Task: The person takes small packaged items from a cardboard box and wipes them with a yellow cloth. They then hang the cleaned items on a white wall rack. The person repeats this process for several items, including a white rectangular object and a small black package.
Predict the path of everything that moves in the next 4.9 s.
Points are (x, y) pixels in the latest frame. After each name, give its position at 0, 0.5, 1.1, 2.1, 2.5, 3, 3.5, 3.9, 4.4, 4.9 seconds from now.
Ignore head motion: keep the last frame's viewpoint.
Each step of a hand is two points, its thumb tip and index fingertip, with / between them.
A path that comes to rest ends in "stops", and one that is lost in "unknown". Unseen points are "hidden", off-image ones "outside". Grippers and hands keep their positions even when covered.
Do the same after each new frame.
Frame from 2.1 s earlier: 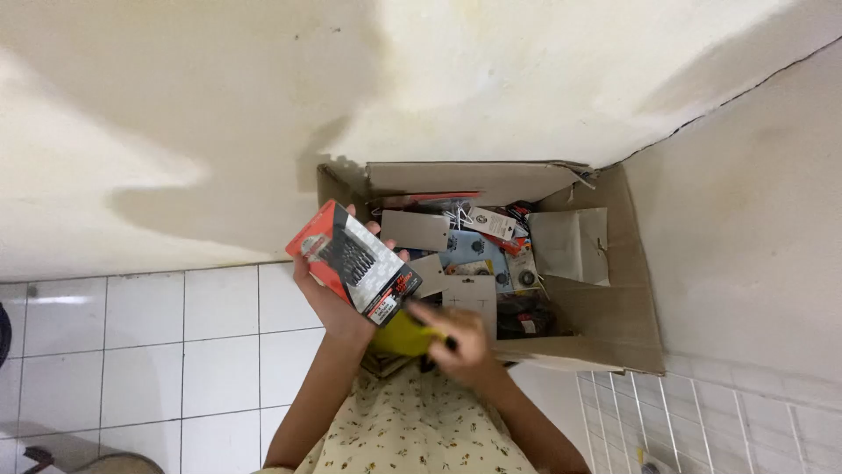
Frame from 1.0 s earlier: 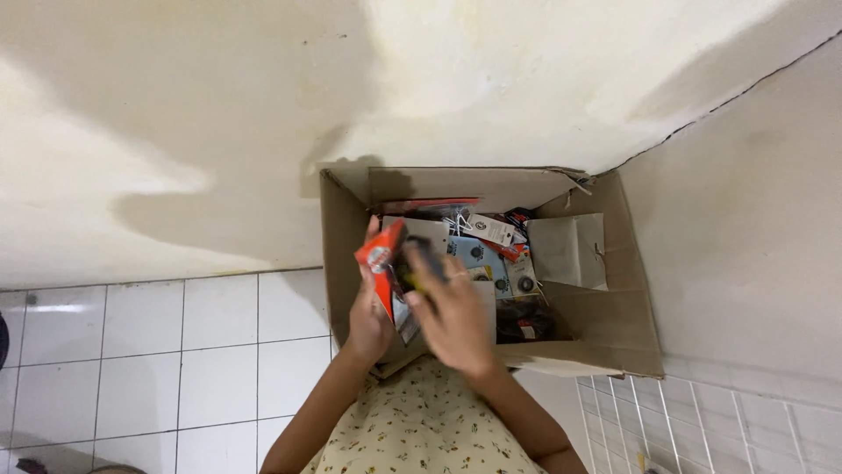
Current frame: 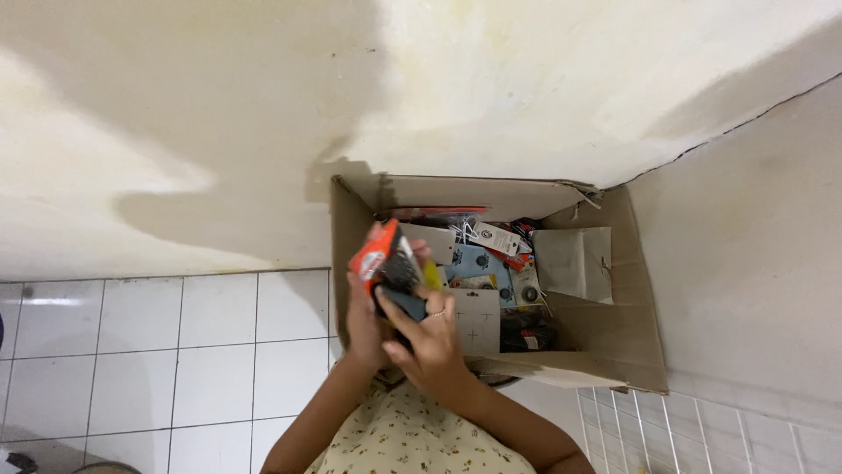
red and black blister pack of springs: (392, 270) (371, 278) (389, 296) (388, 320) (383, 314) (379, 311) (384, 300) (418, 304) (405, 308) (402, 306)
yellow and dark gray cloth: (410, 298) (419, 307) (436, 293) (417, 331) (419, 326) (416, 323) (422, 305) (483, 261) (462, 268) (436, 272)
left hand: (347, 273)/(383, 223) (305, 274)/(348, 220) (327, 286)/(379, 232) (388, 277)/(424, 269) (375, 268)/(418, 255) (368, 260)/(411, 250) (375, 261)/(405, 245) (439, 331)/(439, 283) (425, 307)/(420, 299) (419, 297)/(415, 282)
right hand: (385, 337)/(384, 289) (416, 343)/(409, 304) (441, 317)/(418, 274) (436, 308)/(410, 276) (445, 303)/(419, 282) (443, 300)/(418, 278) (444, 299)/(430, 277) (503, 285)/(505, 244) (479, 283)/(506, 246) (447, 304)/(449, 275)

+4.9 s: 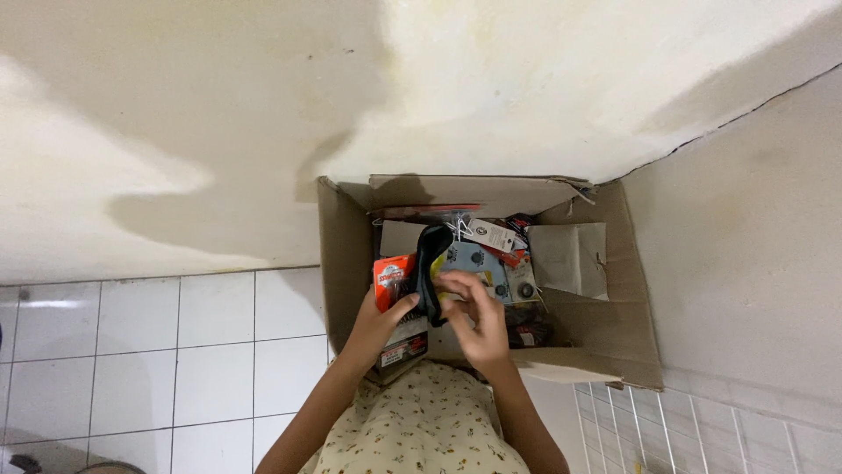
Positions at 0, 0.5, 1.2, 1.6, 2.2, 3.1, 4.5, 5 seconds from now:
red and black blister pack of springs: (399, 305) (401, 306) (400, 302) (399, 303) (391, 300) (382, 305) (366, 295) (385, 299)
yellow and dark gray cloth: (432, 271) (433, 264) (445, 297) (445, 312) (508, 219) (414, 302) (425, 279) (423, 287)
left hand: (415, 296)/(411, 281) (417, 295)/(412, 279) (411, 334)/(418, 301) (410, 330)/(412, 300) (383, 267)/(413, 267) (352, 265)/(400, 253) (393, 313)/(379, 277) (411, 312)/(400, 275)
right hand: (443, 302)/(444, 274) (439, 291)/(441, 276) (460, 302)/(477, 258) (466, 292)/(475, 271) (530, 236)/(537, 237) (452, 307)/(454, 275) (433, 292)/(454, 258) (430, 316)/(437, 297)

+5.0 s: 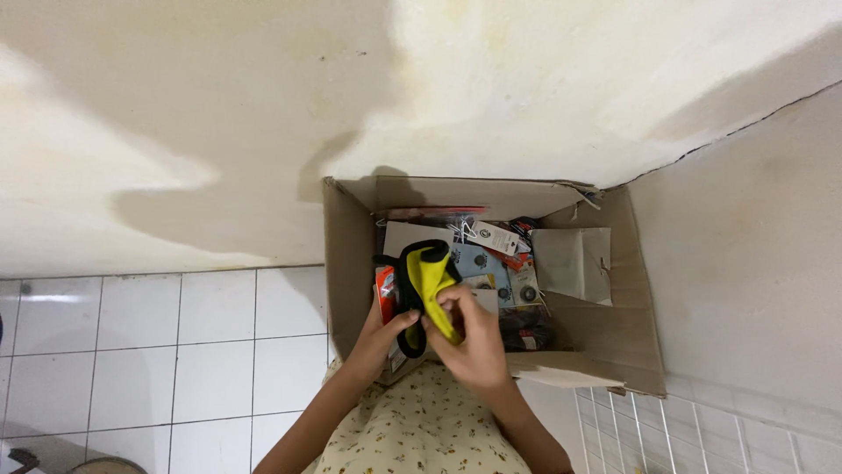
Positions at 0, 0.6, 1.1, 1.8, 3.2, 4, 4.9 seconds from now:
red and black blister pack of springs: (388, 300) (394, 308) (388, 317) (393, 304) (411, 310) (396, 286) (392, 294)
yellow and dark gray cloth: (428, 290) (421, 321) (442, 308) (434, 284) (448, 311) (400, 355) (445, 306)
left hand: (415, 314)/(404, 277) (408, 343)/(413, 296) (385, 293)/(404, 285) (411, 308)/(415, 286) (395, 285)/(425, 314) (350, 280)/(385, 237) (337, 272)/(394, 234)
right hand: (434, 320)/(441, 301) (428, 312)/(435, 272) (459, 304)/(467, 292) (415, 334)/(443, 271) (437, 315)/(437, 283) (384, 355)/(397, 329) (436, 303)/(447, 282)

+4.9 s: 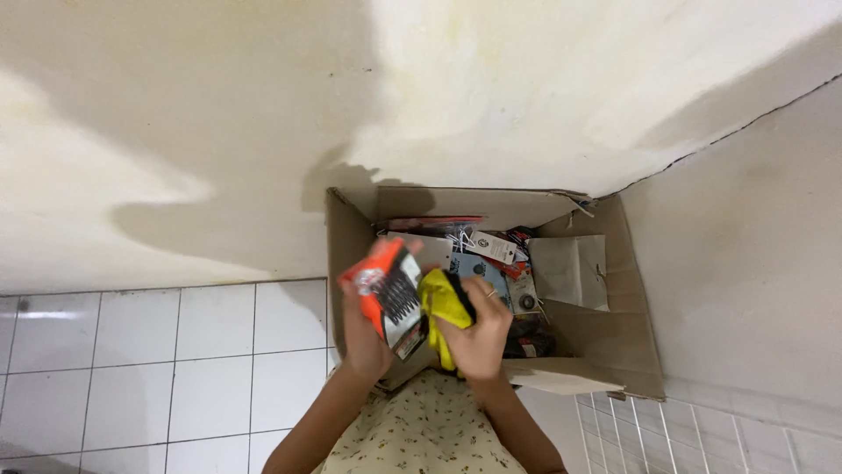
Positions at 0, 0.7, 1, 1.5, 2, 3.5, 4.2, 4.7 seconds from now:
red and black blister pack of springs: (392, 298) (404, 295) (391, 284) (393, 283) (381, 292) (348, 275) (372, 282) (392, 297)
yellow and dark gray cloth: (445, 309) (421, 315) (412, 328) (395, 345) (438, 322) (401, 360) (399, 349) (420, 294)
left hand: (338, 276)/(394, 239) (391, 279)/(433, 262) (365, 289)/(402, 249) (363, 290)/(394, 244) (341, 272)/(368, 258) (299, 283)/(342, 227) (321, 285)/(383, 240) (384, 304)/(414, 286)
right hand: (435, 307)/(446, 285) (412, 303)/(419, 284) (402, 324)/(414, 301) (387, 335)/(401, 309) (427, 310)/(435, 275) (393, 344)/(391, 323) (388, 342)/(392, 312) (403, 275)/(415, 263)

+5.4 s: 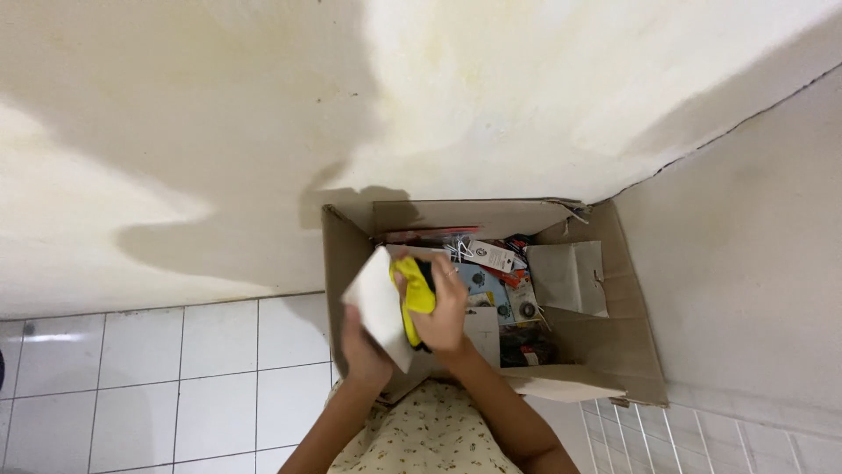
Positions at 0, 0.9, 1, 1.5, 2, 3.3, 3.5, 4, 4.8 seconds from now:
red and black blister pack of springs: (379, 305) (382, 293) (385, 296) (384, 298) (385, 323) (377, 282) (398, 289) (394, 291) (371, 296)
yellow and dark gray cloth: (416, 296) (404, 337) (416, 310) (410, 314) (440, 318) (395, 349) (400, 344) (405, 334) (400, 337)
left hand: (350, 304)/(379, 264) (339, 297)/(401, 253) (370, 300)/(406, 260) (373, 300)/(389, 268) (362, 293)/(407, 259) (311, 287)/(364, 227) (364, 321)/(404, 254) (354, 304)/(415, 263) (332, 280)/(384, 249)
right hand: (400, 277)/(409, 259) (387, 322)/(393, 307) (405, 297)/(410, 282) (402, 301)/(409, 284) (417, 312)/(412, 294) (384, 343)/(388, 317) (379, 331)/(387, 305) (380, 319)/(387, 304) (374, 356)/(374, 350)

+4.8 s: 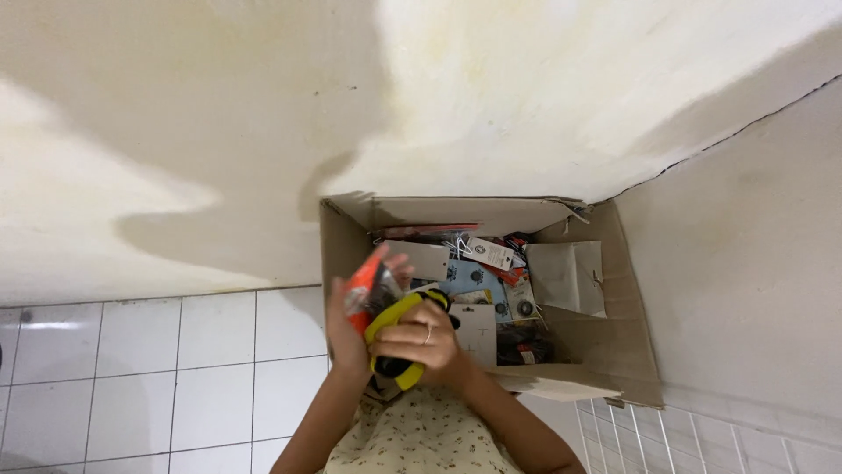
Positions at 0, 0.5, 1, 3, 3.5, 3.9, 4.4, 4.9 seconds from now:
red and black blister pack of springs: (372, 295) (394, 313) (352, 303) outside outside outside outside outside
yellow and dark gray cloth: (401, 336) (426, 320) (419, 331) hidden hidden hidden hidden hidden
left hand: (333, 278)/(385, 248) (363, 299)/(405, 255) (272, 304)/(330, 246) unknown
right hand: (374, 355)/(375, 349) (417, 310)/(416, 282) (399, 324)/(407, 314) outside outside outside outside outside

